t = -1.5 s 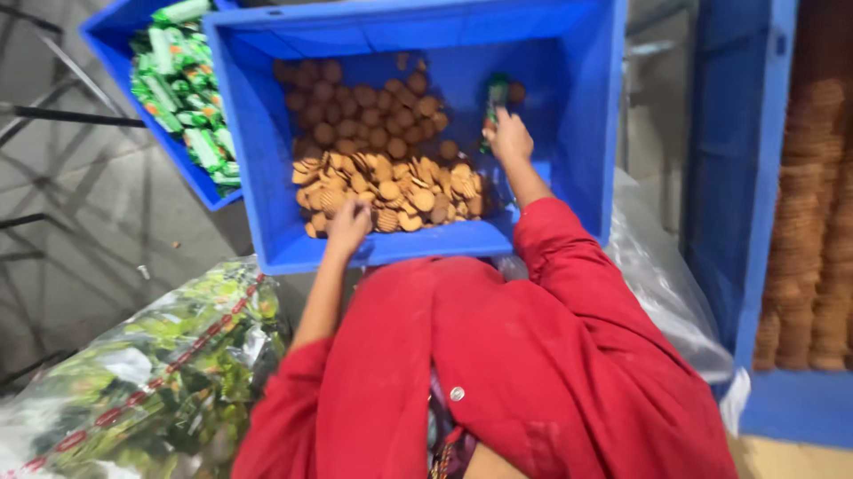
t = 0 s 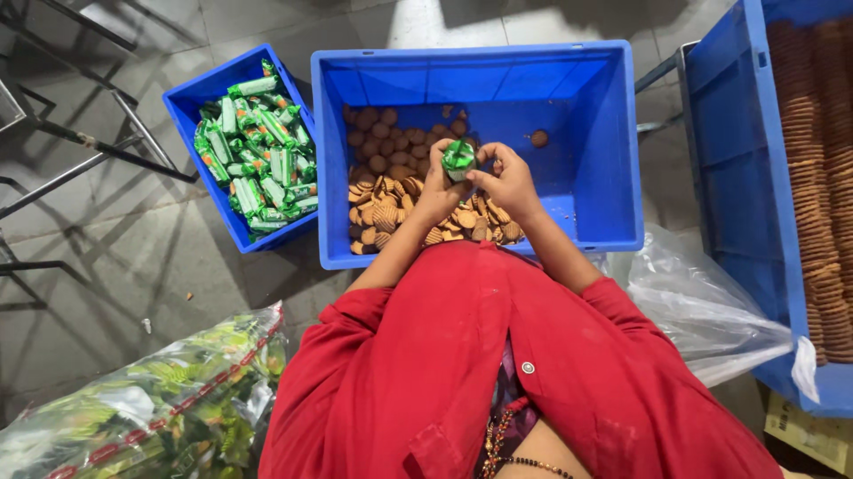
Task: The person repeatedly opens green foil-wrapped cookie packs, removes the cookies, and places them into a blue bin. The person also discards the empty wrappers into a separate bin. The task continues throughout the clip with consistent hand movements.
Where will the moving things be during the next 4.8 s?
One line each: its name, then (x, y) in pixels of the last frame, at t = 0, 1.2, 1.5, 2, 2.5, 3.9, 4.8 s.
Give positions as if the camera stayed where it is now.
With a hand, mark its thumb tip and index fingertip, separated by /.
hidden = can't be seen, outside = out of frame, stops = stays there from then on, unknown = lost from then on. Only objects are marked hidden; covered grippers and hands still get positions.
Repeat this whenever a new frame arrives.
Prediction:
green foil cookie wrapper: (458, 160) (462, 178) (467, 177) (477, 202) (483, 165) (479, 145) (479, 159)
stack of round brown cookies: hidden hidden hidden hidden hidden (484, 165) (471, 179)
left hand: (475, 177)/(457, 142) (467, 198)/(476, 165) (470, 175)/(477, 166) (464, 191)/(476, 184) (458, 164)/(483, 155) (461, 140)/(480, 133) (463, 147)/(467, 150)
right hand: (471, 173)/(479, 159) (475, 180)/(480, 183) (476, 179)/(484, 182) (483, 194)/(490, 197) (499, 173)/(503, 173) (513, 151)/(505, 152) (501, 147)/(510, 137)

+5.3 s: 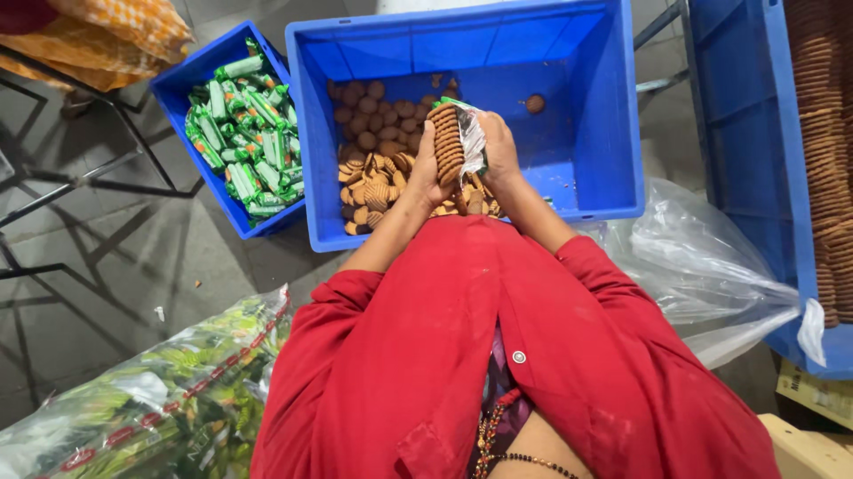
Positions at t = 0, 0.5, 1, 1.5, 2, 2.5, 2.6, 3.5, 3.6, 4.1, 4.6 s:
green foil cookie wrapper: (467, 133) (454, 127) (502, 135) (525, 142) (459, 162) (464, 188) stops
stack of round brown cookies: (446, 141) (455, 145) (489, 169) (502, 177) (747, 222) outside outside outside outside outside (833, 307)
left hand: (427, 120)/(459, 120) (439, 121)/(457, 122) (450, 132)/(481, 142) (461, 133)/(488, 146) (419, 162)/(392, 135) (386, 208)/(380, 195) (383, 209)/(379, 197) (377, 212)/(370, 203) (378, 212)/(372, 203) (381, 213)/(374, 206) (381, 217)/(378, 212)
right hand: (484, 113)/(473, 118) (462, 183)/(465, 109) (464, 203)/(478, 128) (473, 207)/(489, 132) (619, 243)/(656, 166) (787, 348)/(805, 279) (788, 353)/(791, 281) (762, 347)/(790, 285) (760, 347)/(778, 285) (749, 345)/(769, 284) (759, 328)/(774, 290)

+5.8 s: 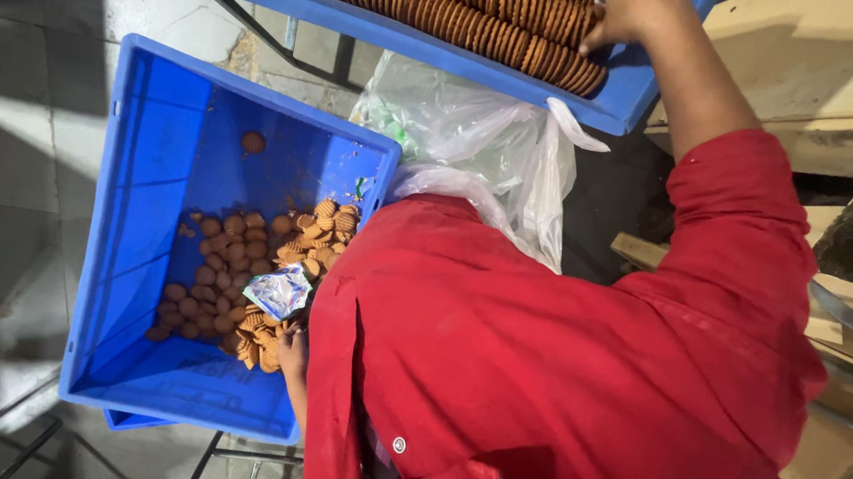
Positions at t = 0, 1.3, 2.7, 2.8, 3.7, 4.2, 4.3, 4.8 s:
green foil cookie wrapper: (279, 291) (279, 291) (279, 291) (279, 291) (279, 291) (243, 279) (258, 248) (260, 215)
stack of round brown cookies: (573, 21) outside stops
left hand: (297, 312)/(298, 309) (300, 298)/(300, 301) (308, 289)/(310, 287) (307, 289)/(308, 288) (292, 280)/(249, 286) (338, 283)/(324, 271) (345, 287)/(332, 276) (326, 294)/(307, 282)
right hand: (583, 48)/(603, 18) (631, 75)/(631, 39) outside outside outside (307, 256)/(261, 233) (317, 249)/(290, 231) (320, 200)/(306, 198)

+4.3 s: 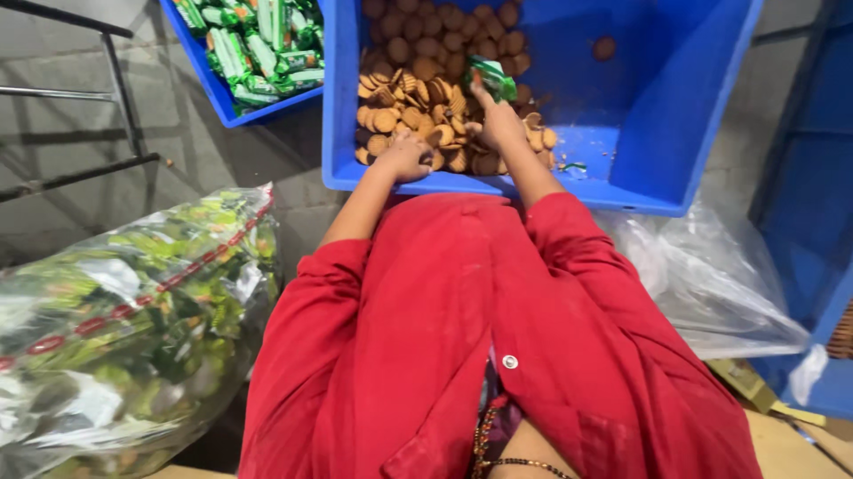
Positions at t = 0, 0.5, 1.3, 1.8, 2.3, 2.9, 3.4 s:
green foil cookie wrapper: (492, 79) (621, 107) (563, 252) (634, 313) hidden hidden hidden
left hand: (429, 169)/(430, 149) (428, 159)/(433, 133) (453, 130)/(447, 121) (573, 209)/(591, 187) (576, 240)/(604, 233) (327, 89)/(272, 62) (328, 87)/(306, 75)
right hand: (472, 129)/(479, 91) (580, 134)/(579, 119) (551, 248)/(545, 246) (607, 322)/(608, 318) (538, 235)/(538, 234) (640, 208)/(645, 208) (419, 155)/(406, 144)

